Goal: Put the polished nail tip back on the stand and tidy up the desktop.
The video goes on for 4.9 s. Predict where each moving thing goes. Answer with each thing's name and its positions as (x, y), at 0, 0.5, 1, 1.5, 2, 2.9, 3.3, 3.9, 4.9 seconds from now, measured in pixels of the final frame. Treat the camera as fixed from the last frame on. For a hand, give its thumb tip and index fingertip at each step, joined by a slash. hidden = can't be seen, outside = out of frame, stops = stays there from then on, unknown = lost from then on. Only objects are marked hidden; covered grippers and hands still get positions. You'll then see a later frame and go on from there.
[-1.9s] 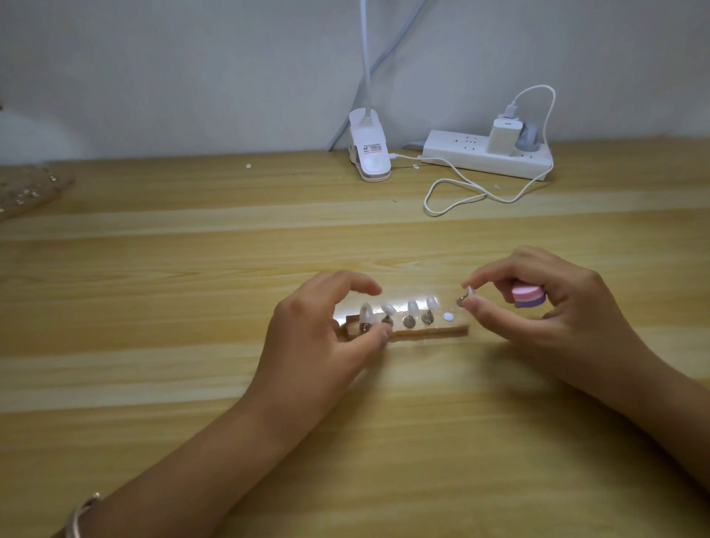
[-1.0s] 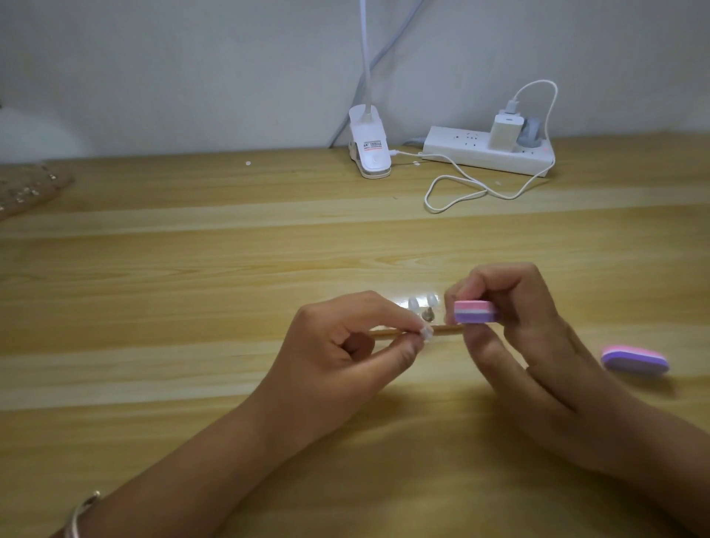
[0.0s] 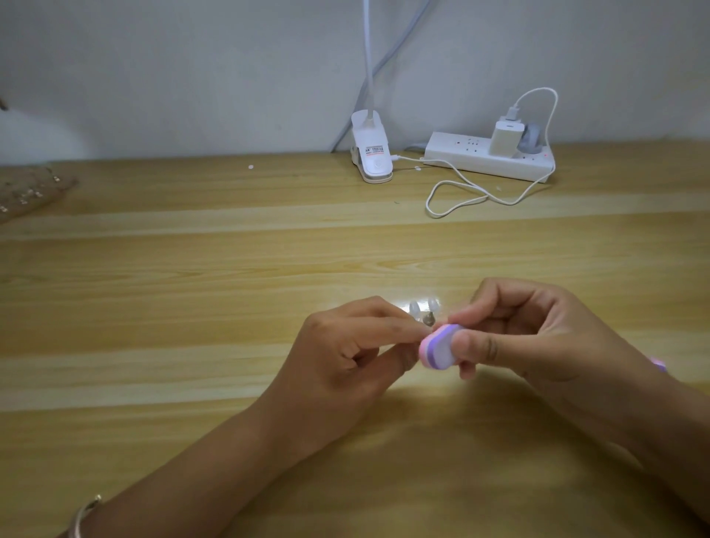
pink and purple sponge buffer block: (442, 347) (451, 344) (449, 346) (441, 350) (426, 356) (432, 348) (447, 333) (442, 345) (450, 346)
left hand: (417, 343)/(441, 330) (419, 340)/(435, 335) (418, 336)/(432, 331) (419, 337)/(436, 330) (428, 346)/(441, 334) (417, 338)/(432, 331) (421, 340)/(430, 335) (427, 341)/(439, 347) (414, 345)/(418, 380)
right hand: (449, 374)/(462, 337) (469, 351)/(456, 325) (474, 351)/(452, 324) (467, 350)/(454, 332) (438, 378)/(449, 347) (456, 363)/(448, 340) (477, 339)/(467, 320) (464, 355)/(458, 330) (471, 353)/(465, 333)

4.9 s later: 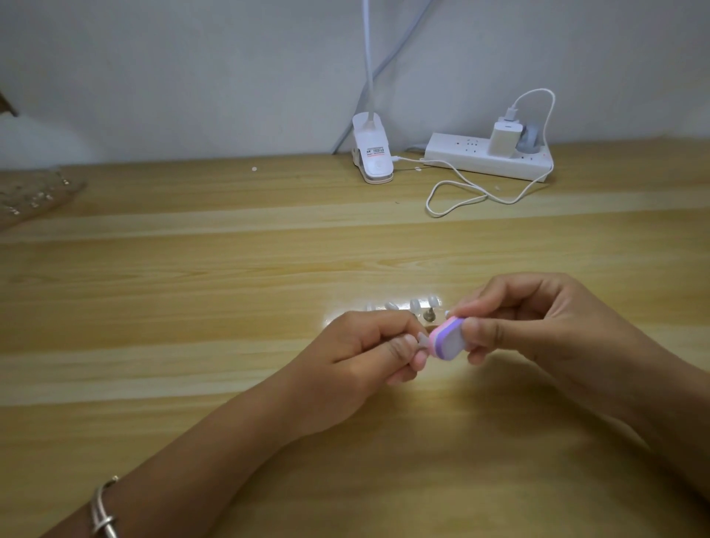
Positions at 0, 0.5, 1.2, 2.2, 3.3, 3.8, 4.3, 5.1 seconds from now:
pink and purple sponge buffer block: (448, 338) (421, 366) (437, 358) (497, 298) stops
wooden nail tip stand: (420, 319) (420, 319) (420, 319) (420, 319) (420, 319) (411, 320) (627, 226) outside
translucent nail tip on metal peg: (423, 341) (420, 340) hidden (432, 340) (454, 304) (453, 303) (684, 223) hidden
left hand: (414, 338)/(418, 372) (417, 340)/(418, 372) (433, 347)/(438, 369) (429, 352)/(437, 361) (441, 374)/(422, 364) (388, 305)/(371, 297) (581, 260)/(561, 245) outside
right hand: (468, 345)/(462, 326) (434, 385)/(443, 358) (463, 358)/(458, 346) (503, 295)/(506, 288) (452, 317)/(454, 303) (447, 330)/(443, 301) (665, 248)/(672, 234) outside

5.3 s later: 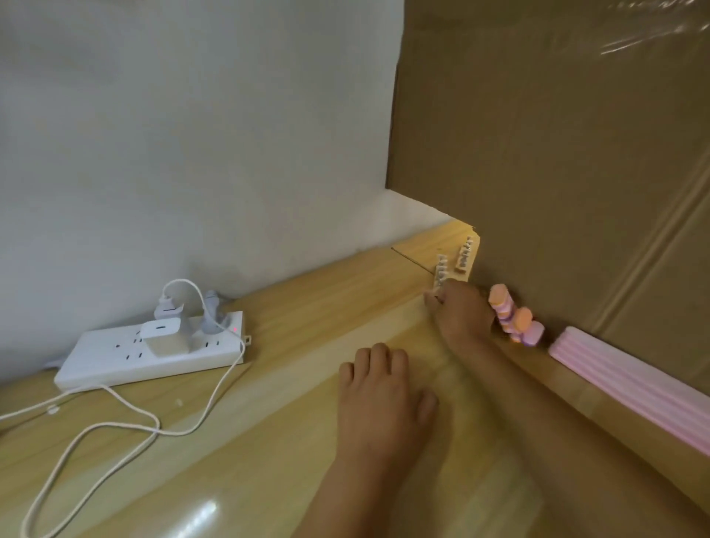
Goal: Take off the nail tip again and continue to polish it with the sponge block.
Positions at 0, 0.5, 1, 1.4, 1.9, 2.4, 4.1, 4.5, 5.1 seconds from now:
wooden nail tip stand: (440, 275) (447, 257) (446, 261) (446, 261) (446, 261) hidden hidden hidden hidden
left hand: (429, 387)/(404, 364) (427, 388)/(404, 365) (427, 386)/(404, 360) (418, 402)/(403, 367) outside unknown
right hand: (428, 291)/(444, 300) (444, 279)/(448, 278) (455, 297)/(457, 296) (475, 311)/(479, 309) outside outside unknown

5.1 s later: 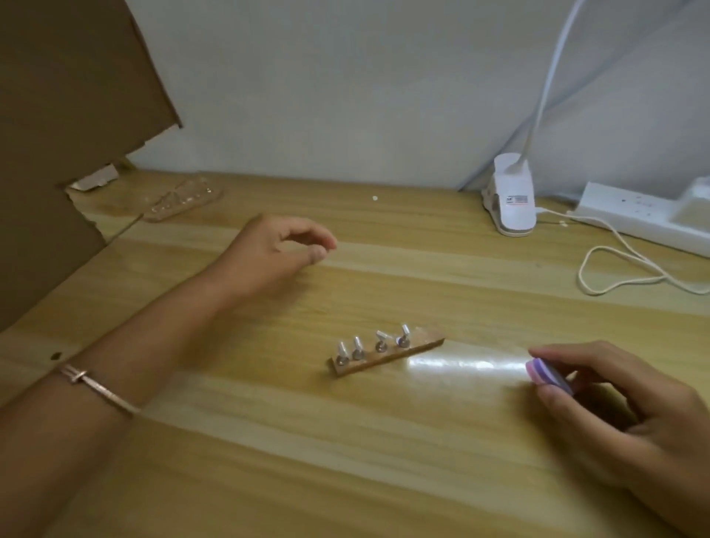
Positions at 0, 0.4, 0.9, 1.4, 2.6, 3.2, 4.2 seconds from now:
pink and purple sponge buffer block: (549, 377) (560, 379) (556, 382) (616, 367) (692, 424) (603, 482) (606, 461)
amber nail tip stand: (386, 352) (386, 352) (386, 352) (487, 365) (587, 426) (605, 440) (605, 440)
clear nail tip on metal peg: (272, 259) (329, 283) (433, 325) (682, 429) stops
translucent nail tip on metal peg: (342, 354) hidden hidden hidden (510, 385) hidden hidden
left hand: (322, 253)/(335, 246) (439, 319)/(447, 319) (436, 344)/(431, 315) (510, 371)/(513, 353) (540, 402)/(545, 404) (587, 478)/(629, 491) (594, 479)/(607, 480)
right hand: (543, 398)/(529, 357) (556, 401)/(541, 365) (544, 397)/(540, 370) (596, 385)/(600, 354) (673, 438)/(682, 403) (651, 482)/(611, 460) (642, 465)/(612, 442)

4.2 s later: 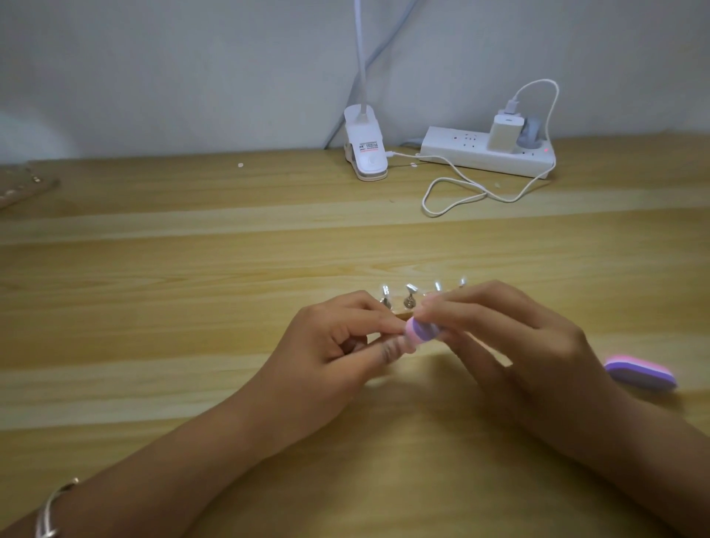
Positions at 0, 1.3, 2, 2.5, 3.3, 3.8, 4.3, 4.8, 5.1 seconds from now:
pink and purple sponge buffer block: (422, 329) (406, 344) (420, 340) (432, 320) (414, 344) (412, 355) (436, 318) (418, 336) (427, 328)
left hand: (408, 344)/(422, 344) (410, 344)/(427, 344) (414, 346)/(424, 347) (398, 339)/(411, 353) (403, 336)/(417, 362) (408, 336)/(406, 382) (396, 328)/(389, 372) stops
right hand: (447, 325)/(424, 313) (445, 331)/(414, 315) (449, 329)/(423, 319) (455, 316)/(436, 312) (442, 333)/(419, 322) (439, 340)/(417, 327) (453, 319)/(436, 304) (447, 325)/(418, 312) (450, 321)/(427, 314)

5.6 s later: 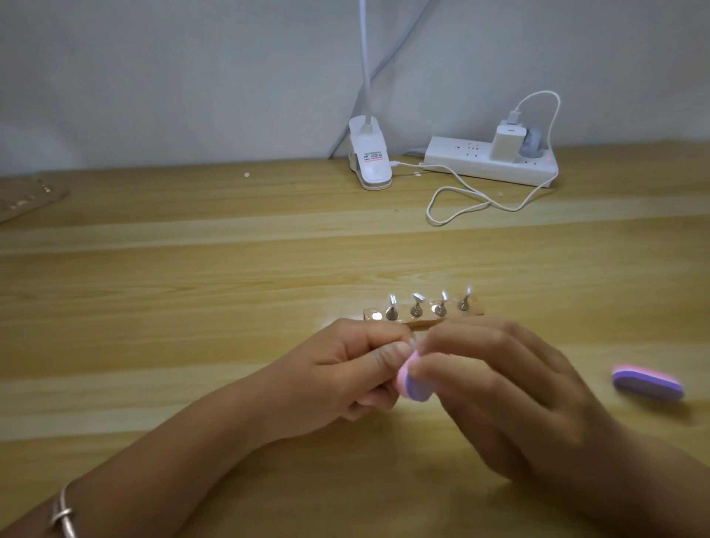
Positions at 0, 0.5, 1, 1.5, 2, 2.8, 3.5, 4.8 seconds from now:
pink and purple sponge buffer block: (415, 378) (452, 326) (430, 328) (418, 346) (420, 367) (429, 348) (440, 306) (438, 317)
translucent nail tip on metal peg: (412, 343) (418, 338) (414, 339) (415, 336) (417, 333) (415, 331) (412, 333) (370, 297)
left hand: (409, 347)/(399, 385) (412, 346)/(413, 374) (412, 353)/(421, 358) (412, 349)/(423, 351) (413, 344)/(427, 346) (413, 349)/(429, 355) (405, 342)/(416, 363) (372, 307)/(382, 310)
right hand: (445, 360)/(419, 346) (467, 337)/(444, 305) (451, 332)/(430, 308) (454, 333)/(424, 321) (449, 350)/(421, 338) (458, 330)/(428, 318) (452, 315)/(435, 297) (456, 316)/(435, 305)

